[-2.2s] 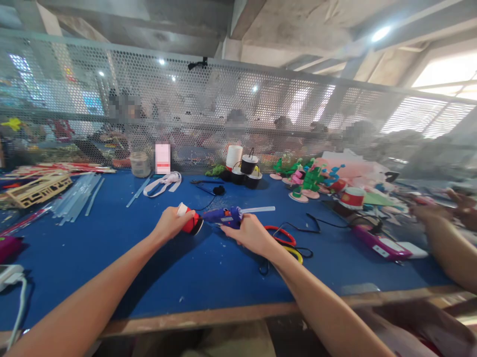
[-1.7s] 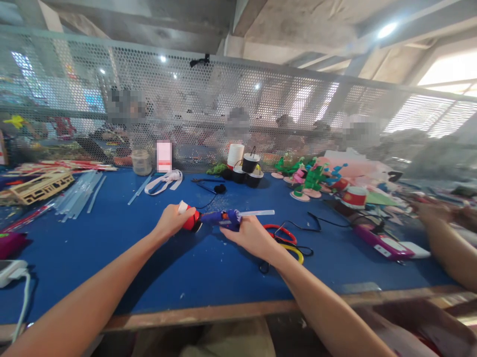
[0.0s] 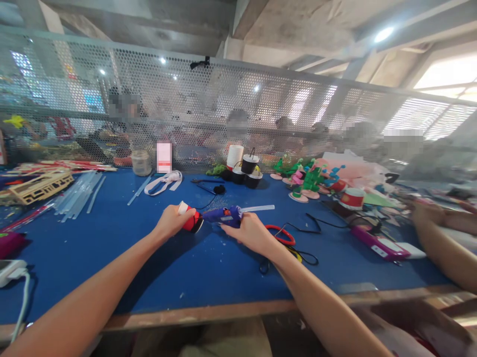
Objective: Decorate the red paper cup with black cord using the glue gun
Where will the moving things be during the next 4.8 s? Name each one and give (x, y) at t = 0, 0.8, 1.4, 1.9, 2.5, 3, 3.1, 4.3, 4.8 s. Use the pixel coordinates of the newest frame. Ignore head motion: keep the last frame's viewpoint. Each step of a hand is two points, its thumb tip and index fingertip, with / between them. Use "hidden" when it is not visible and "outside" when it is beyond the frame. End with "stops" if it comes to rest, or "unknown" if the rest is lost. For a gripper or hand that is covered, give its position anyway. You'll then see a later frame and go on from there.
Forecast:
red paper cup: (192, 219) (192, 219) (193, 216) (202, 223) (201, 222) (202, 222) (202, 222) (198, 215) (195, 215)
blue hot glue gun: (224, 214) (224, 205) (244, 204) (252, 206) stops
left hand: (195, 210)/(186, 221) (195, 210)/(188, 221) (195, 208)/(184, 221) (204, 218)/(194, 229) (207, 215)/(196, 225) (208, 215)/(195, 224) (208, 215)/(194, 225) (203, 210)/(193, 221) (197, 200)/(199, 213)
right hand: (223, 225)/(229, 233) (221, 218)/(226, 224) (244, 204)/(251, 212) (204, 196)/(198, 208) (211, 202)/(213, 206) (214, 199)/(216, 205) (214, 200)/(216, 205) (212, 200)/(211, 210) (203, 217)/(207, 208)

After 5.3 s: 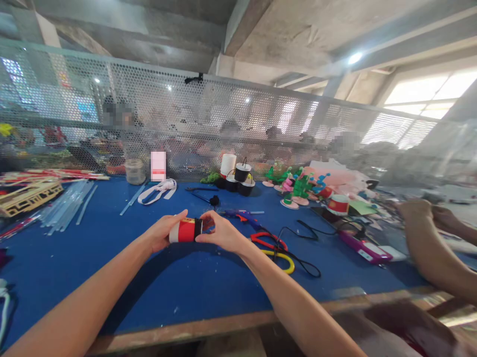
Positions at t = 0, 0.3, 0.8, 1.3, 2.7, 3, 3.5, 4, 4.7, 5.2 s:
red paper cup: (186, 231) (185, 233) (191, 236) (194, 238) (194, 234) (200, 244) (194, 238) (188, 229) stops
blue hot glue gun: (243, 215) (243, 215) (243, 215) (243, 215) (243, 215) (243, 215) (242, 214) (241, 213) (221, 219) (219, 223)
left hand: (192, 210)/(191, 224) (194, 215)/(191, 226) (200, 225)/(196, 235) (203, 230)/(195, 240) (201, 220)/(197, 234) (209, 231)/(202, 245) (203, 224)/(198, 236) (193, 216)/(185, 231) stops
right hand: (195, 240)/(199, 222) (194, 242)/(198, 224) (205, 212)/(194, 215) (209, 208)/(198, 213) (210, 221)/(203, 220) (205, 217)/(195, 216) (224, 200)/(224, 210) (245, 220)/(244, 216) (219, 230)/(219, 232) (219, 233)/(225, 240)

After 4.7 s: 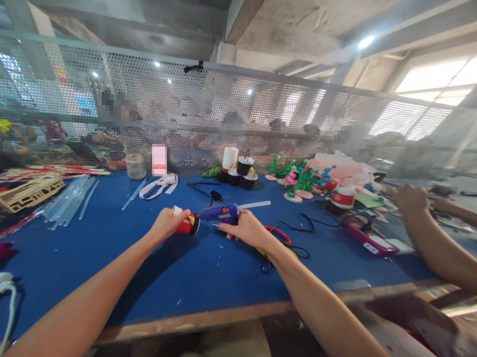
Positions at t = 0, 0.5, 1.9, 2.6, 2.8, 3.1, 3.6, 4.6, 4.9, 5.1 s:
right hand: (220, 224)/(220, 225) (220, 227)/(227, 234) (223, 226)/(229, 234) (223, 229)/(230, 237) (223, 225)/(231, 233) (223, 226)/(231, 234) (223, 226)/(228, 232) (224, 229)/(231, 237) stops

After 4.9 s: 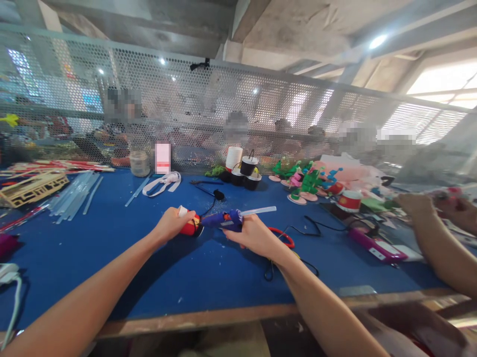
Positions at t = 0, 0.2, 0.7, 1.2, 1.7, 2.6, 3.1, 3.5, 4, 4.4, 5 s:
red paper cup: (190, 223) (189, 223) (189, 224) (192, 224) (192, 224) (192, 224) (191, 223) (191, 224) (194, 218) (195, 218) (204, 229)
blue hot glue gun: (225, 219) (224, 220) (223, 223) (226, 213) (226, 213) (227, 214) (226, 217) (228, 213) (255, 189) (250, 206) (258, 209)
left hand: (197, 212)/(189, 225) (196, 212)/(188, 225) (196, 211)/(190, 224) (199, 214)/(192, 225) (198, 214)/(192, 224) (197, 212)/(190, 225) (196, 212)/(190, 224) (197, 211)/(192, 223) (197, 211)/(187, 224) (199, 213)/(184, 225) (209, 226)/(193, 238)
right hand: (227, 229)/(234, 238) (227, 230)/(234, 239) (227, 232)/(233, 240) (226, 224)/(233, 232) (226, 224)/(230, 230) (228, 226)/(230, 230) (226, 228)/(231, 235) (227, 225)/(235, 232) (252, 194)/(257, 202) (249, 203)/(253, 209) (202, 211)/(194, 212)

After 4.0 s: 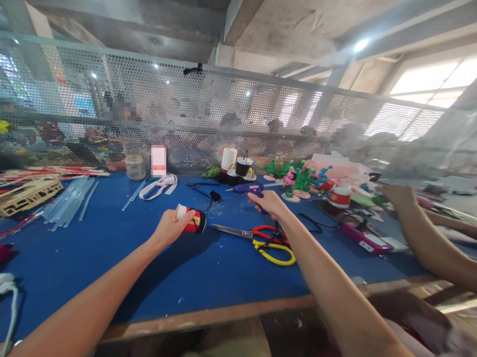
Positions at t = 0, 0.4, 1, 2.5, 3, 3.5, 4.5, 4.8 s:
red paper cup: (192, 220) (193, 220) (202, 230) (200, 229) (197, 229) (198, 229) (202, 230) (202, 229)
blue hot glue gun: (250, 189) (246, 207) (253, 209) stops
left hand: (195, 213)/(185, 226) (197, 215)/(182, 228) (206, 227)/(192, 240) (207, 221)/(198, 234) (203, 215)/(197, 229) (204, 217)/(194, 229) (208, 221)/(203, 233) (208, 224)/(202, 233)
right hand: (248, 195)/(252, 202) (245, 204)/(249, 209) (199, 213)/(192, 214) (204, 211)/(207, 215) (209, 205)/(212, 212) (210, 205)/(213, 212) (209, 207)/(213, 215) (208, 209)/(213, 217)

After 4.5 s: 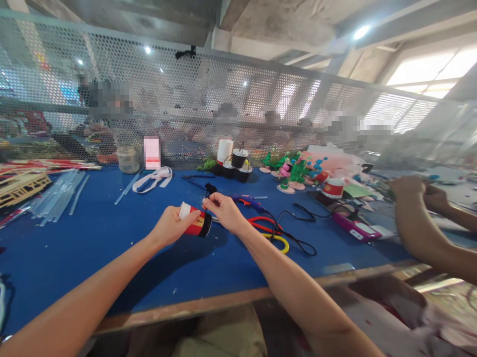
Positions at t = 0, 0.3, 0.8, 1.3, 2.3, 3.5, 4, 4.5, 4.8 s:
red paper cup: (195, 222) (195, 221) (194, 221) (195, 222) (191, 212) (186, 218) (181, 218) stops
blue hot glue gun: (247, 201) (247, 201) (247, 201) (247, 201) (247, 201) (241, 198) (222, 196) (216, 210) (215, 213)
left hand: (201, 214)/(196, 225) (201, 216)/(196, 226) (199, 217)/(195, 226) (200, 216)/(197, 226) (196, 214)/(196, 213) (195, 211)/(185, 221) (190, 207)/(180, 216) stops
right hand: (203, 200)/(207, 207) (201, 201)/(207, 210) (195, 205)/(206, 211) (195, 207)/(206, 212) (200, 205)/(196, 208) (237, 201)/(239, 202) (220, 207)/(220, 206) (216, 219)/(222, 227) (216, 221)/(223, 228)

